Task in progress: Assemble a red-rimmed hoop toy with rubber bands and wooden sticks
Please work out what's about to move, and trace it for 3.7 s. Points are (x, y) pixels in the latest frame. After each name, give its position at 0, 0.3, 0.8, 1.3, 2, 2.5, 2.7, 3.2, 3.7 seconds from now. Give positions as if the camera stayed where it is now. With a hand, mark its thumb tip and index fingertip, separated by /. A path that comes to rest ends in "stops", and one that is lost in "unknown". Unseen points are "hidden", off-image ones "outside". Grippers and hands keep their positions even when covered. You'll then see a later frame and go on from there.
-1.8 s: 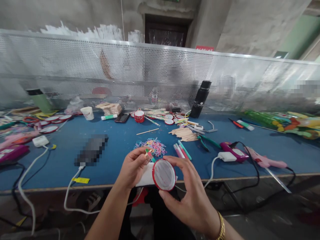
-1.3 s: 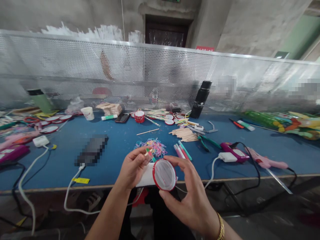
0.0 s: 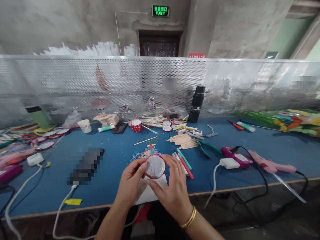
red-rimmed white hoop with bands and ornament: (155, 167) (155, 167) (155, 166) (157, 173) (157, 179) (155, 167) (151, 170) (151, 170) (152, 161)
left hand: (147, 163)/(148, 162) (148, 163)/(149, 161) (145, 162)/(147, 160) (142, 161)/(145, 159) (139, 161)/(143, 157) (133, 158)/(141, 155) (129, 155)/(140, 153) (127, 153)/(140, 154) (141, 160)/(143, 165)
right hand: (150, 176)/(162, 156) (165, 166)/(162, 158) (165, 162)/(164, 164) (166, 167)/(164, 168) (166, 169)/(165, 175) (163, 157)/(163, 165) (159, 160)/(159, 168) (159, 161)/(159, 168) (162, 154)/(161, 161)

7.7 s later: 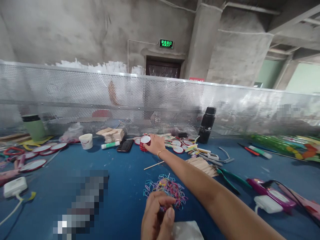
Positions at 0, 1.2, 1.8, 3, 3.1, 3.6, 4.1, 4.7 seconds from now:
red-rimmed white hoop: (178, 149) (178, 149) (181, 151) (170, 203) (168, 204) (185, 220) (185, 224) (185, 226)
right hand: (144, 143)/(150, 136) (194, 148)/(193, 148) (180, 153)/(179, 149) (197, 227)/(188, 233) (195, 208)/(186, 208) (168, 161)/(167, 162) (155, 151)/(155, 149) (168, 182)/(171, 184)

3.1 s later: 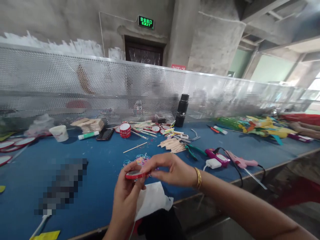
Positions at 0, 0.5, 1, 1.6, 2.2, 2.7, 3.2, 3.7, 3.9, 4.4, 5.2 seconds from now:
red-rimmed white hoop: (135, 175) (148, 183) (148, 185) (147, 187) (147, 188) (145, 181) (149, 181) (155, 181) (154, 182) (146, 192) (154, 187)
thin wooden stick: (135, 147) (135, 147) (135, 147) (135, 147) (135, 149) (154, 144) stops
left hand: (144, 176)/(137, 164) (150, 183)/(150, 181) (148, 184)/(150, 183) (148, 183)/(150, 186) (148, 181)/(151, 184) (146, 178)/(147, 174) (151, 176)/(144, 163) (150, 177)/(150, 169) (142, 175)/(145, 169) (124, 172)/(128, 165) (148, 183)/(145, 177)
right hand: (149, 171)/(143, 172) (145, 145)/(144, 146) (133, 138)/(133, 136) (140, 161)/(143, 162) (144, 147)/(144, 147) (160, 143)/(160, 145) (148, 194)/(152, 166) (152, 189)/(160, 168) (151, 191)/(158, 171) (139, 207)/(149, 185) (153, 203)/(162, 175)

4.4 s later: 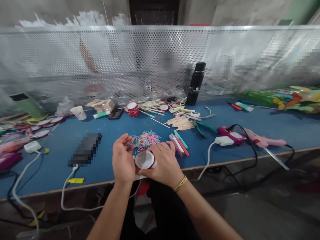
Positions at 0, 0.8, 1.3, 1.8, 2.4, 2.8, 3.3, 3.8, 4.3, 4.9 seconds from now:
red-rimmed white hoop: (145, 160) (150, 157) (118, 149) (112, 150) (110, 158) (119, 156) (122, 153) (122, 155) (127, 160) (129, 167)
pink rubber band: hidden hidden hidden hidden (142, 147) (134, 150) (130, 163) (131, 165) (131, 166) (134, 167)
left hand: (120, 142)/(126, 137) (144, 152)/(142, 148) (108, 144)/(108, 143) (113, 145)/(107, 140) (107, 152)/(103, 139) (126, 155)/(129, 151) (124, 156)/(128, 160) (123, 158)/(126, 157) (127, 159)/(127, 145) (130, 163)/(131, 151)
right hand: (137, 170)/(148, 155) (146, 167)/(156, 146) (159, 131)/(157, 131) (151, 140)/(148, 142) (144, 145)/(143, 147) (139, 148)/(139, 150) (131, 167)/(133, 170) (135, 170)/(133, 151) (125, 184)/(131, 150) (124, 185)/(130, 154)

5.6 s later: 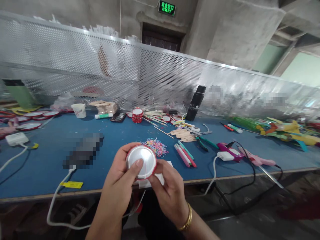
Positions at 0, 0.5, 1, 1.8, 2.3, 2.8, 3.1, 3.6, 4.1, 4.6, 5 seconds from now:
red-rimmed white hoop: (142, 162) (135, 157) (148, 166) (146, 173) (137, 167) (132, 161) (133, 162) (130, 160) (135, 164) stops
pink rubber band: (150, 167) (143, 158) (152, 166) (153, 172) (144, 166) (139, 160) (138, 162) (137, 160) (140, 165) (140, 163) hidden
light blue rubber band: hidden hidden hidden hidden hidden hidden hidden hidden (157, 137) (149, 141) (142, 153)
left hand: (141, 157)/(137, 146) (135, 153)/(129, 143) (148, 160)/(146, 149) (146, 188)/(145, 155) (139, 187)/(137, 149) (138, 176)/(131, 145) (137, 174)/(131, 144) (136, 160)/(130, 141) (141, 156)/(140, 152) (141, 154)/(141, 152) (144, 155)/(144, 155)
right hand: (148, 176)/(147, 170) (151, 193)/(146, 190) (149, 183)/(160, 157) (149, 192)/(160, 164) (156, 172)/(162, 148) (164, 137)/(162, 138) (161, 138)/(158, 139) (161, 139)/(159, 140) (161, 137)/(154, 136) (152, 141)/(149, 141) (145, 151)/(142, 154)

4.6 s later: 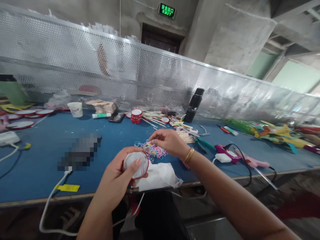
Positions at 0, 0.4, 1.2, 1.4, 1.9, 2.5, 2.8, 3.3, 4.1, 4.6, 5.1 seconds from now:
red-rimmed white hoop: (136, 165) (138, 166) (137, 161) (133, 163) (141, 168) (149, 169) (152, 170) (153, 169) (146, 163) (145, 163) (142, 161)
pink rubber band: (142, 165) hidden hidden hidden (146, 168) (153, 169) (157, 170) (157, 169) (151, 162) (149, 163) (147, 161)
light blue rubber band: (149, 143) (144, 155) (141, 158) (143, 165) (177, 160) (150, 169) (152, 171) (154, 171) (148, 166) (147, 166) (144, 162)
left hand: (143, 156)/(142, 153) (146, 156)/(144, 157) (140, 159)/(143, 160) (133, 159)/(137, 161) (140, 157)/(141, 149) (146, 157)/(147, 155) (149, 159)/(149, 156) (148, 156)/(148, 153) (139, 153)/(138, 150) (138, 153)/(136, 150) (136, 151)/(133, 149)
right hand: (153, 142)/(150, 142) (146, 152)/(143, 156) (146, 158)/(143, 161) (149, 174)/(150, 179) (161, 175)/(172, 138) (137, 190)/(148, 154) (140, 191)/(151, 157) (145, 185)/(154, 159) (155, 182)/(153, 187) (157, 184)/(153, 185) (161, 185)/(155, 183)

